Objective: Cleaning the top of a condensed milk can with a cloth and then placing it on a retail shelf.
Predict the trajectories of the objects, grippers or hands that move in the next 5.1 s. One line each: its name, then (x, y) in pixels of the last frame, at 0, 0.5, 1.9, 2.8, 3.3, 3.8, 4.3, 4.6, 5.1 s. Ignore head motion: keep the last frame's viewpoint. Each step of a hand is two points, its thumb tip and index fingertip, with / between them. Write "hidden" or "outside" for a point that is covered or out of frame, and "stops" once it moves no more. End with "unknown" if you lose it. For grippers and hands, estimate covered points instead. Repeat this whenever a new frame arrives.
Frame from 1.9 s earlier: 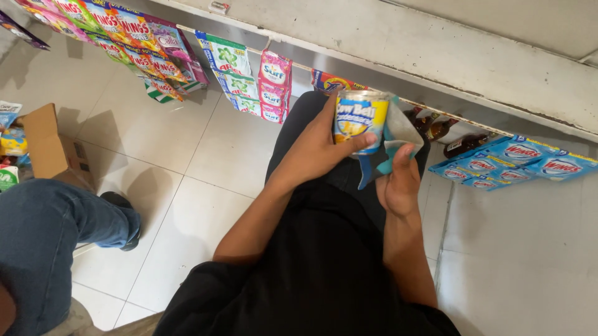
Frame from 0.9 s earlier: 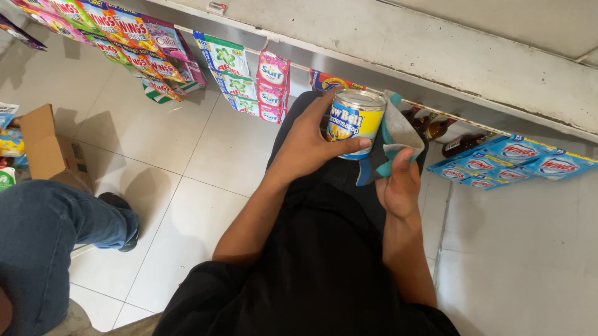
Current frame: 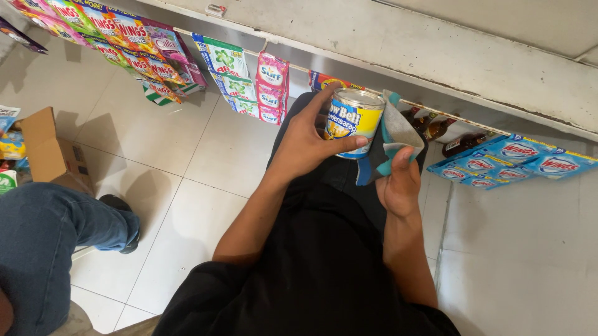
yellow and blue Cow Bell condensed milk can: (354, 123) (354, 118) (353, 121) (355, 119) (342, 108) (340, 111) (322, 96) (307, 92) (311, 100)
grey, teal and blue cloth: (392, 138) (386, 142) (385, 139) (389, 136) (372, 143) (379, 143) (370, 143) stops
left hand: (367, 149)/(340, 86) (364, 142)/(340, 88) (370, 143)/(344, 102) (370, 138)/(344, 98) (333, 106)/(327, 85) (356, 126)/(338, 93) (308, 94)/(318, 87) (302, 97)/(309, 86) (276, 95)/(306, 86)
right hand: (412, 151)/(387, 119) (402, 149)/(378, 124) (400, 146)/(375, 122) (399, 147)/(377, 122) (386, 147)/(362, 133) (397, 147)/(369, 130) (406, 146)/(373, 128) (401, 147)/(372, 129) (400, 143)/(369, 128)

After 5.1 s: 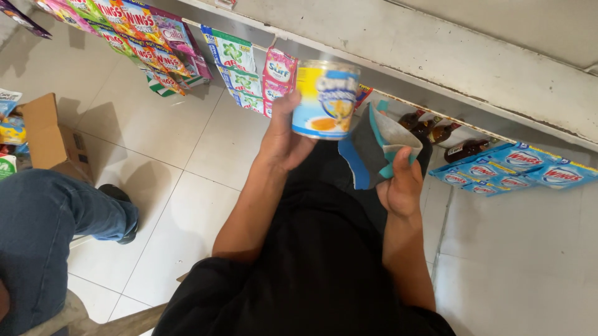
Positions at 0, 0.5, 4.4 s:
yellow and blue Cow Bell condensed milk can: (325, 100) (309, 93) outside
grey, teal and blue cloth: (380, 145) (381, 141) (369, 135)
left hand: (290, 93)/(320, 85) (289, 80)/(305, 78) outside
right hand: (414, 148)/(381, 131) (415, 140)/(387, 130) (385, 127)/(364, 128)

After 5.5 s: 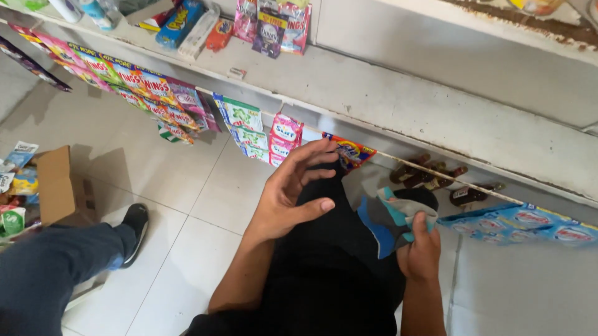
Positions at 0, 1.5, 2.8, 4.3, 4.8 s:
grey, teal and blue cloth: (395, 217) (405, 215) (403, 221) (168, 269) (251, 248)
yellow and blue Cow Bell condensed milk can: hidden hidden hidden (371, 162) (323, 186)
left hand: (331, 207)/(324, 143) (339, 208)/(334, 162) (339, 207)/(333, 164) (308, 209)/(303, 179) (333, 214)/(313, 165)
right hand: (421, 214)/(402, 203) (435, 215)/(418, 209) (425, 219)/(413, 211) (156, 292)/(137, 247) unknown

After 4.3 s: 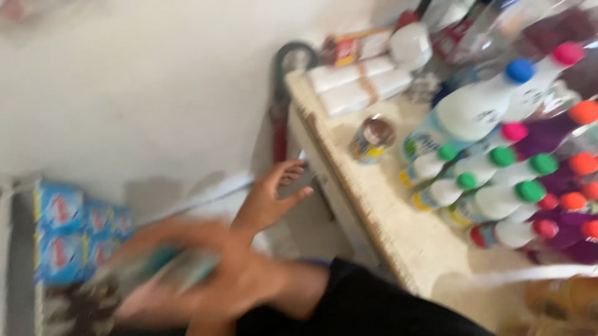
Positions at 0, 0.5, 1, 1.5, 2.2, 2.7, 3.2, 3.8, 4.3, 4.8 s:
grey, teal and blue cloth: (168, 275) (252, 246) (318, 222) (370, 204) (430, 161) (439, 165) (435, 160) (443, 159) (428, 165) (413, 178)
yellow and blue Cow Bell condensed milk can: (373, 139) (324, 167) (245, 220) (243, 210) (385, 191) (398, 177) (396, 178) (406, 176) (394, 168) (392, 157)
left hand: (310, 192)/(303, 161) (335, 196)/(312, 146) (265, 240)/(229, 206) (258, 245)/(225, 176) (398, 241)/(378, 159) (404, 221)/(392, 150) (398, 224)/(389, 151) (408, 231)/(398, 140) (400, 217)/(390, 140) (391, 189)/(372, 118)

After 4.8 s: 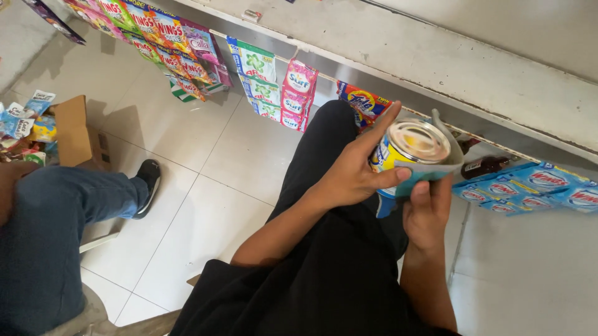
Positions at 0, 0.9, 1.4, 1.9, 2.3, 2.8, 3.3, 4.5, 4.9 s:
grey, teal and blue cloth: (432, 172) (416, 198) (404, 217) (406, 214) (398, 232) (401, 228) (395, 229) stops
yellow and blue Cow Bell condensed milk can: (410, 151) (426, 160) (429, 172) (424, 167) (424, 184) (423, 182) (420, 182) stops
left hand: (410, 177)/(397, 105) (422, 193)/(416, 117) (400, 199)/(425, 128) (411, 181)/(439, 145) (410, 209)/(427, 143) (409, 197)/(432, 144) (405, 200)/(430, 142) (401, 192)/(427, 139) (402, 191)/(426, 140)
right hand: (414, 186)/(440, 147) (451, 188)/(457, 144) (482, 187)/(452, 147) (432, 177)/(444, 143) (461, 198)/(441, 155) (448, 197)/(434, 150) (443, 191)/(431, 153) (447, 184)/(427, 150) (447, 183)/(426, 148)

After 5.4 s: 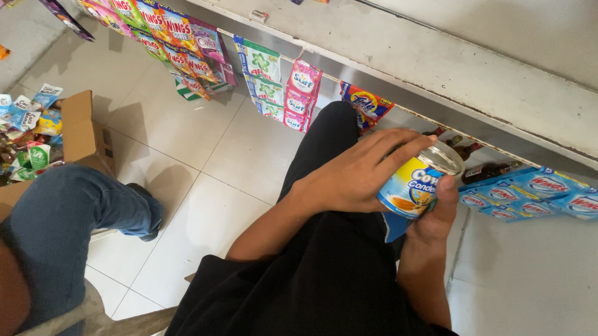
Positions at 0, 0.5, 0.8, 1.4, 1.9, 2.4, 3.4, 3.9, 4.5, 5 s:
left hand: (406, 192)/(428, 140) (404, 195)/(428, 137) (405, 195)/(427, 137) (406, 198)/(428, 136) (385, 208)/(424, 135) (391, 203)/(410, 141) (393, 202)/(423, 144) stops
right hand: (447, 183)/(427, 152) (447, 181)/(427, 150) (447, 182)/(426, 150) (446, 181)/(425, 152) (446, 182)/(427, 155) (434, 180)/(418, 159) (434, 173)/(421, 152) (438, 172)/(421, 150) stops

